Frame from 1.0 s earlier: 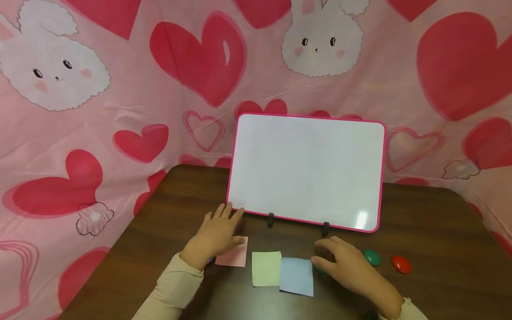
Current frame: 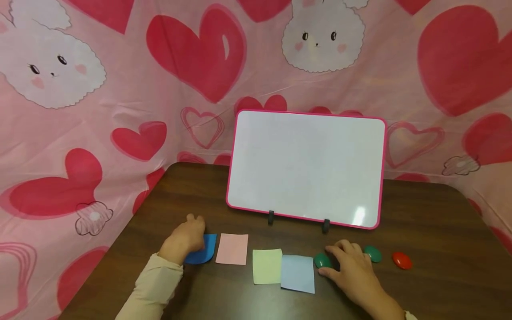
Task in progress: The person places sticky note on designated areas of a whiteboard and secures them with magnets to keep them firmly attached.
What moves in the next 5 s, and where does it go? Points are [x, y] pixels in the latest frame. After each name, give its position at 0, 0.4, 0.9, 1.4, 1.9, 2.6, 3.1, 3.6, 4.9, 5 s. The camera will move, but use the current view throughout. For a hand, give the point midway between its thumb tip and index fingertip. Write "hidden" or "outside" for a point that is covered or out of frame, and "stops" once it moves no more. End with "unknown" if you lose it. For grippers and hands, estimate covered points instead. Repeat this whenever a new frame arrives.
dark blue sticky note: [202, 250] [202, 249] [201, 243] [206, 232] [215, 217] [230, 193] [239, 175] [244, 155] [248, 140] [247, 140]
left hand: [198, 236] [200, 237] [197, 235] [201, 221] [208, 207] [226, 186] [230, 172] [235, 152] [241, 141] [240, 141]

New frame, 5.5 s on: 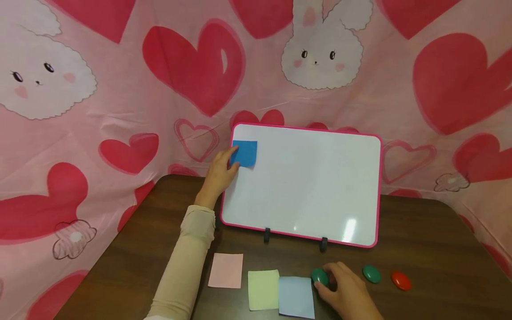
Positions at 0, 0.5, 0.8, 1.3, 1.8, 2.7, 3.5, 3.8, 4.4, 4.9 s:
round green magnet: [320, 277] [316, 255] [309, 231] [289, 202] [281, 181] [267, 158] [261, 146] [260, 144] [254, 139] [247, 141]
right hand: [319, 283] [316, 259] [309, 236] [289, 207] [279, 186] [267, 161] [260, 148] [260, 146] [253, 140] [247, 141]

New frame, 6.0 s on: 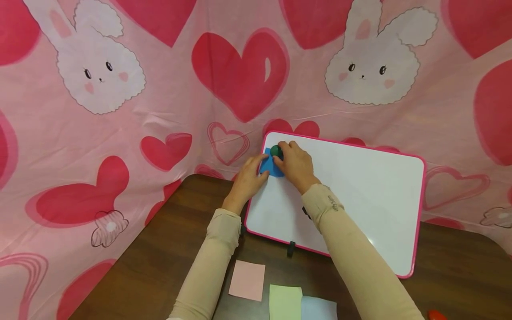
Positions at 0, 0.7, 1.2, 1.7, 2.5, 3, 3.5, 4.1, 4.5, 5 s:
left hand: [268, 164] [268, 163] [268, 164] [262, 178] [248, 238] [246, 276] [249, 275] [251, 269] [253, 266] [259, 260]
right hand: [276, 152] [294, 152] [326, 182] [349, 237] [394, 297] [385, 313] [379, 312] outside stops

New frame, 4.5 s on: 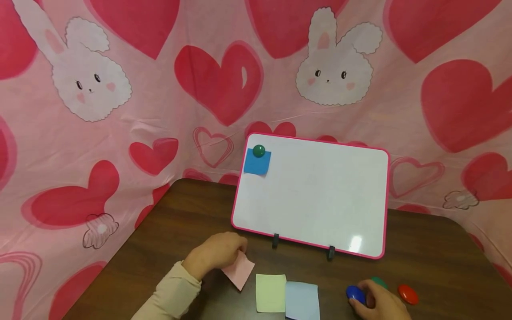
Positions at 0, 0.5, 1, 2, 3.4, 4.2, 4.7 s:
pink sticky note: [238, 269] [236, 263] [237, 262] [253, 246] [278, 205] [285, 180] [286, 169]
left hand: [238, 256] [243, 250] [244, 249] [253, 234] [271, 203] [275, 178] [275, 170]

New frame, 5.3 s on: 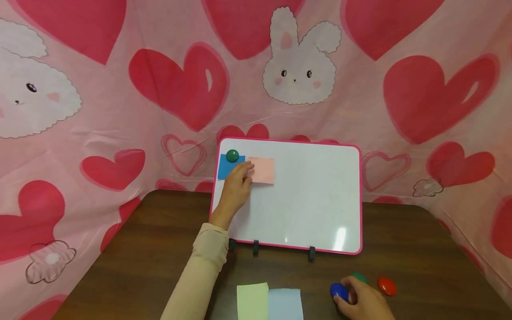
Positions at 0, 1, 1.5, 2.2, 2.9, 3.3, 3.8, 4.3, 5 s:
round blue magnet: [339, 292] hidden hidden [337, 292] [321, 266] [304, 244] [287, 210] [278, 183] [261, 162]

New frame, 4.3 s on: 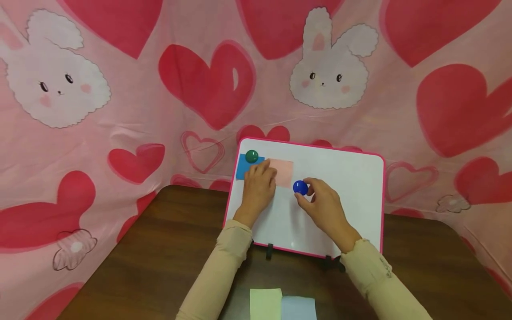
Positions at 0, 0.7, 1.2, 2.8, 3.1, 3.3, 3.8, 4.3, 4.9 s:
pale green sticky note: [266, 306] [266, 306] [266, 306] [266, 306] [266, 306] [266, 306] [264, 310] [253, 307] [251, 285]
round blue magnet: [300, 188] [283, 165] stops
left hand: [276, 176] [275, 177] [274, 179] [265, 238] [256, 273] [260, 297] [262, 303] [256, 288] [256, 265]
right hand: [300, 191] [283, 165] [281, 162] [393, 294] unknown

